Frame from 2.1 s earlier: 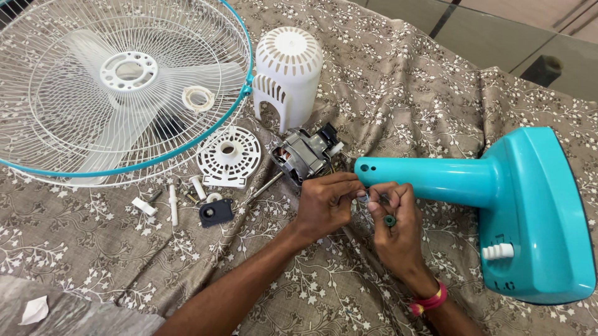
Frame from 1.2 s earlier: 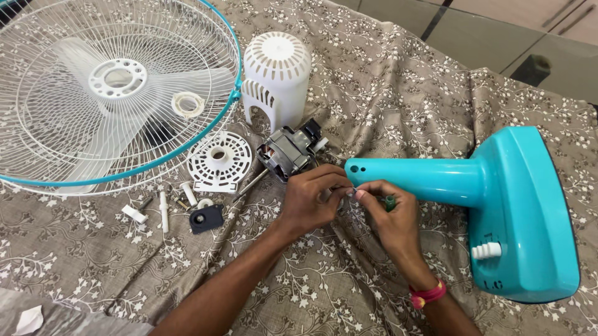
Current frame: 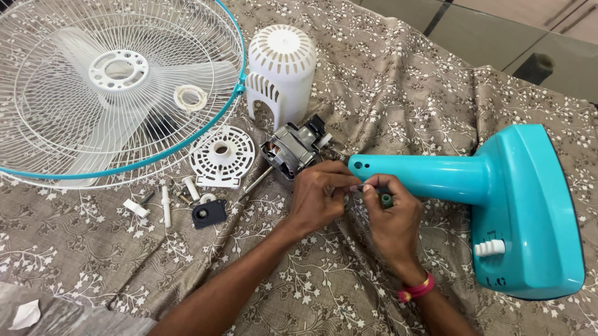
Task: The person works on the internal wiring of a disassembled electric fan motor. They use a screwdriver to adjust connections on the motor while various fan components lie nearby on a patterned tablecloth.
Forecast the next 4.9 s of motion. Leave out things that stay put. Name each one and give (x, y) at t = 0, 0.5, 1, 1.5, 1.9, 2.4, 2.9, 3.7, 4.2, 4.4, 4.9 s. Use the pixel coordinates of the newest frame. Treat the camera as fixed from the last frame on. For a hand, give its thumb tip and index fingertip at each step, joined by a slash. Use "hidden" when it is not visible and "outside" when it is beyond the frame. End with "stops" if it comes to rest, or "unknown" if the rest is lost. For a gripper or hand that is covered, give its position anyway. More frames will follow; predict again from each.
green-handled screwdriver: (386, 199) (392, 198) (392, 204) (392, 210) (400, 203) (400, 200) (398, 202) (388, 197) (399, 202) (393, 203) (388, 203)
left hand: (341, 186)/(358, 179) (339, 191)/(364, 181) (336, 193)/(359, 196) (349, 190)/(361, 154) (354, 190)/(357, 178) (353, 190)/(356, 182) (354, 190)/(354, 182) (353, 186)/(353, 179) (349, 185)/(349, 177) stops
right hand: (366, 188)/(366, 186) (370, 189)/(367, 190) (391, 184)/(388, 185) (365, 210)/(364, 192) (364, 192)/(385, 170) (369, 189)/(387, 172) (365, 189)/(382, 172) (364, 188)/(364, 184) stops

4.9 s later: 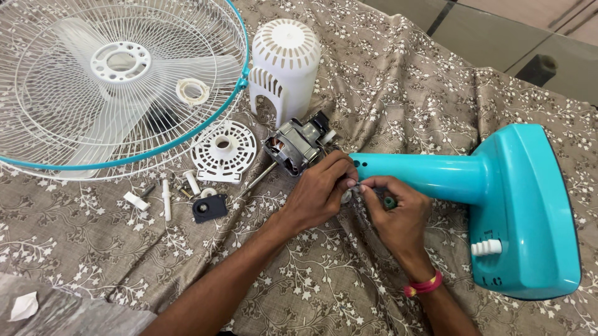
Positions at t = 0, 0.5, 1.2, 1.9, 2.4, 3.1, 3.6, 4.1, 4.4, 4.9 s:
green-handled screwdriver: (389, 202) (390, 203) (384, 204) (385, 207) (397, 201) (393, 195) (387, 197) (385, 200) (402, 199) (389, 201)

